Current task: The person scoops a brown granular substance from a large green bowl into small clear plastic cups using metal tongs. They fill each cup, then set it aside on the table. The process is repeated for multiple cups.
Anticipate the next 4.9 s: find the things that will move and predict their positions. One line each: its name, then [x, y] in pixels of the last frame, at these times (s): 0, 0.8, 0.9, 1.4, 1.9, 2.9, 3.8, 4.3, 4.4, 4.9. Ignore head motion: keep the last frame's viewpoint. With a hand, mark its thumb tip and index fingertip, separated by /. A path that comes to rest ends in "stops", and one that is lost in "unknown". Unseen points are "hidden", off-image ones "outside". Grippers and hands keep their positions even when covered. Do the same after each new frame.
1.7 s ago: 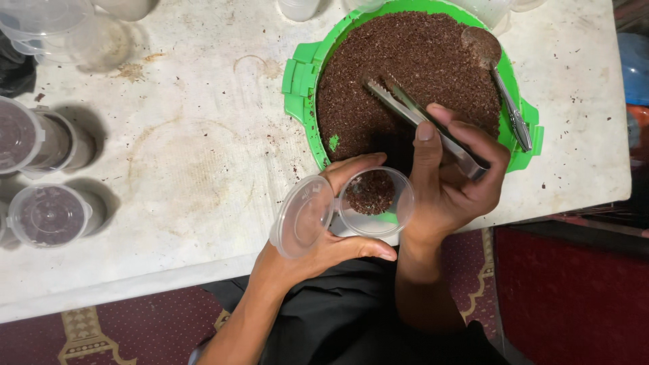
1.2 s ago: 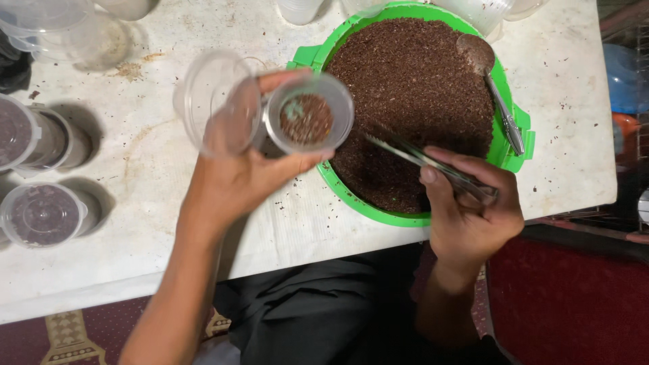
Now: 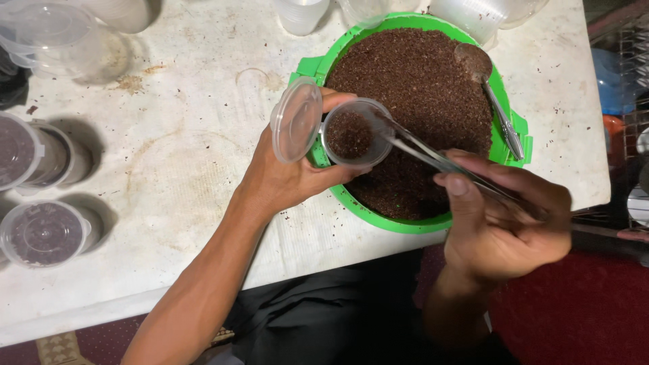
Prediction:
clear plastic cup with hinged lid: [356, 133] [358, 136] [359, 135] [362, 140] [361, 138] [361, 140] [332, 110] [352, 129] [354, 131] [358, 135]
metal tongs: [458, 172] [416, 183] [434, 181] [418, 173] [428, 173] [419, 156] [420, 184] [491, 185] [444, 165] [428, 170]
left hand: [371, 166]/[360, 103] [368, 164]/[360, 104] [368, 165]/[359, 103] [370, 166]/[363, 108] [368, 163]/[364, 109] [371, 167]/[366, 112] [348, 142]/[323, 80] [366, 159]/[350, 93] [369, 158]/[355, 94] [366, 164]/[358, 103]
right hand: [457, 172]/[496, 171] [414, 177]/[427, 172] [424, 172]/[439, 169] [406, 168]/[428, 164] [417, 167]/[428, 162] [410, 152]/[431, 141] [415, 179]/[431, 174] [498, 179]/[551, 180] [434, 162]/[455, 153] [425, 166]/[442, 163]

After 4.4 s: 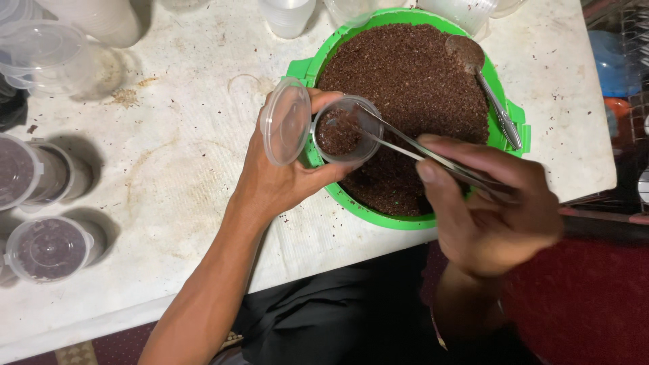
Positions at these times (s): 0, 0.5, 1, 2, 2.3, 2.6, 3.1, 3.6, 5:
clear plastic cup with hinged lid: [346, 130] [350, 133] [350, 133] [354, 135] [352, 129] [347, 131] [348, 125] [326, 104] [346, 125]
metal tongs: [436, 159] [421, 164] [407, 162] [446, 173] [470, 179] [454, 180] [476, 171] [439, 171] [478, 176]
left hand: [362, 156]/[343, 93] [360, 162]/[348, 102] [362, 160]/[350, 104] [367, 164]/[354, 102] [364, 164]/[347, 98] [362, 164]/[347, 102] [362, 162]/[342, 96] [346, 134]/[313, 76] [357, 159]/[340, 95]
right hand: [426, 156]/[447, 146] [417, 161]/[434, 157] [398, 158]/[423, 154] [435, 167]/[456, 167] [481, 185]/[535, 195] [464, 192]/[500, 198] [497, 178]/[524, 184] [449, 164]/[477, 170] [506, 177]/[546, 186]

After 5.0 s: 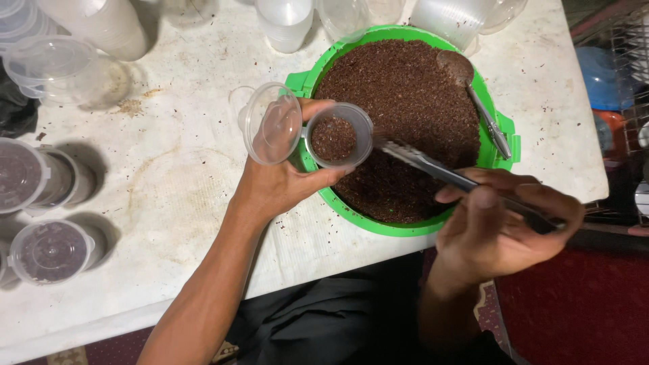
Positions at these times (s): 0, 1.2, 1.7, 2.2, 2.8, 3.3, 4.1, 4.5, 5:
clear plastic cup with hinged lid: [339, 136] [283, 179] [242, 239] [232, 223] [236, 215] [233, 215] [297, 252] [278, 250] [251, 242]
metal tongs: [464, 185] [395, 214] stops
left hand: [349, 168]/[332, 107] [301, 213]/[275, 150] [251, 266]/[229, 207] [233, 246]/[201, 209] [227, 245]/[206, 211] [225, 244]/[206, 209] [288, 279]/[275, 233] [270, 281]/[258, 239] [236, 274]/[218, 231]
right hand: [488, 185]/[527, 194] [385, 273]/[414, 227] [233, 275]/[244, 209] [227, 249]/[244, 203] [230, 236]/[238, 189] [225, 237]/[233, 193] [307, 282]/[324, 249] [286, 284]/[303, 237] [248, 269]/[259, 218]

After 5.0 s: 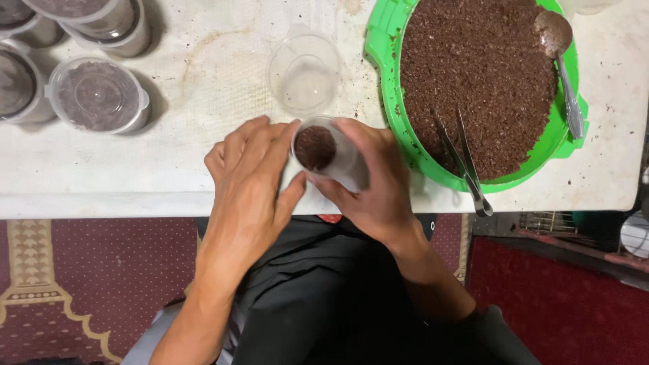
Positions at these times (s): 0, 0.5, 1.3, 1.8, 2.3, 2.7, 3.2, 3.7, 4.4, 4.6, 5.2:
clear plastic cup with hinged lid: [323, 148] [323, 126] [308, 105] [303, 107] [288, 113] [289, 115] [307, 110] [308, 109] [312, 101] [299, 95] [308, 99]
left hand: [304, 175]/[299, 124] [287, 167]/[297, 115] [247, 132]/[251, 95] [271, 129]/[257, 93] [261, 130]/[258, 99] [257, 122]/[264, 89] [249, 106]/[247, 111] [241, 96]/[245, 65] [305, 139]/[294, 59] [321, 112]/[295, 57] [323, 136]/[311, 72]
right hand: [312, 176]/[341, 124] [303, 153]/[344, 82] [286, 127]/[330, 62] [283, 128]/[327, 64] [293, 148]/[308, 82] [288, 142]/[309, 88] [290, 137]/[322, 73] [290, 135]/[325, 70] [301, 153]/[341, 71] [336, 137]/[358, 72] [363, 118]/[362, 72]

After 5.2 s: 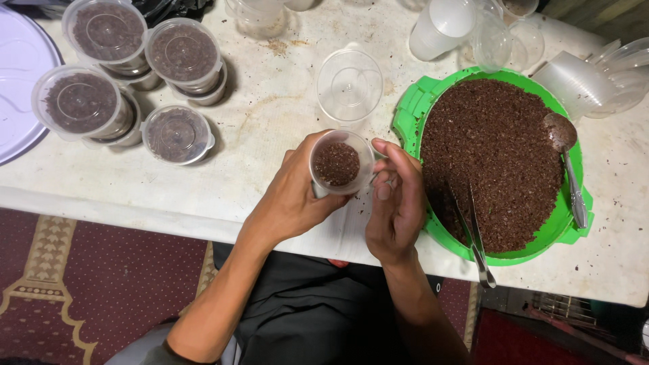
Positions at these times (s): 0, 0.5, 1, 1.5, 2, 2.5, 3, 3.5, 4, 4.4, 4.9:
clear plastic cup with hinged lid: [341, 162] [388, 151] [475, 107] [448, 111] [360, 134] [353, 137] [416, 117] [435, 119] [418, 142] [353, 160] [507, 135]
left hand: [348, 193]/[347, 141] [396, 191]/[376, 119] [467, 150]/[493, 69] [399, 160]/[420, 69] [323, 101]/[323, 117] [323, 109]/[319, 122] [388, 154]/[417, 86] [431, 156]/[453, 82] [422, 179]/[426, 106] [360, 189]/[347, 140] [489, 171]/[518, 111]
right hand: [385, 187]/[389, 149] [429, 184]/[428, 141] [493, 154]/[527, 106] [419, 136]/[503, 81] [340, 158]/[380, 107] [335, 160]/[392, 107] [395, 137]/[479, 81] [431, 153]/[508, 100] [475, 178]/[514, 136] [435, 188]/[449, 153] [485, 251]/[505, 227]

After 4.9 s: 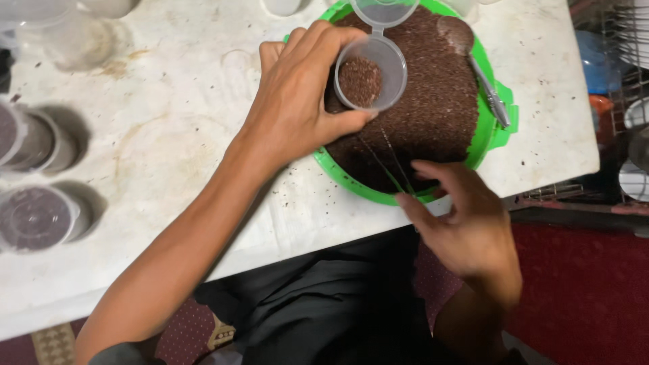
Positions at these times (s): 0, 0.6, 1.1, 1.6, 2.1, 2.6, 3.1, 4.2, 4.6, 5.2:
clear plastic cup with hinged lid: [369, 74] [343, 73] [342, 73] [343, 75] [361, 96] [361, 98] [364, 99] [339, 75] [332, 67] [354, 91]
metal tongs: [392, 167] [421, 144] [428, 114] [440, 125] [477, 116] [432, 112] [412, 125] [451, 133] [396, 125] [494, 128]
left hand: [371, 118]/[366, 44] [353, 112]/[338, 41] [351, 109]/[337, 43] [352, 112]/[340, 47] [357, 139]/[357, 66] [365, 133]/[357, 71] [368, 132]/[360, 72] [343, 115]/[335, 48] [343, 105]/[330, 34] [360, 136]/[354, 57]
right hand: [405, 197]/[418, 164] [436, 159]/[445, 128] [416, 119]/[424, 104] [424, 125]/[432, 118] [467, 110]/[477, 104] [419, 115]/[436, 101] [397, 122]/[407, 113] [435, 127]/[444, 119] [385, 125]/[390, 115] [476, 117]/[490, 112]

